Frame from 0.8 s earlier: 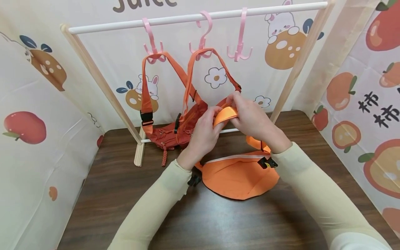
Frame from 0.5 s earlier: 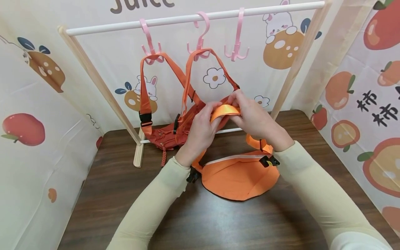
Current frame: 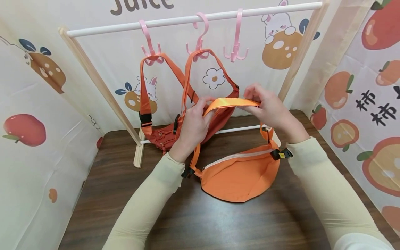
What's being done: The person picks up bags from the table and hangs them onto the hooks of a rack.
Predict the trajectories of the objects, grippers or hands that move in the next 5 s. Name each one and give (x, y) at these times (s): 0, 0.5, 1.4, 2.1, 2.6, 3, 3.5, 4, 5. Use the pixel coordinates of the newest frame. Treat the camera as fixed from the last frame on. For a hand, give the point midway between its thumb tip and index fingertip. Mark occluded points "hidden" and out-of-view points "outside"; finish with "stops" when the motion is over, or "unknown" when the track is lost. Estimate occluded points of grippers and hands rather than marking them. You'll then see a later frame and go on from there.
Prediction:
bright orange waist bag with white zipper: (239, 176) (240, 171) (240, 140) (236, 132) (235, 130) (237, 132) (235, 134) (233, 136) (231, 137)
left hand: (216, 104) (218, 100) (218, 77) (215, 57) (215, 53) (216, 57) (219, 64) (218, 74) (217, 90)
right hand: (244, 102) (250, 93) (259, 58) (262, 37) (259, 35) (257, 39) (256, 46) (255, 50) (249, 66)

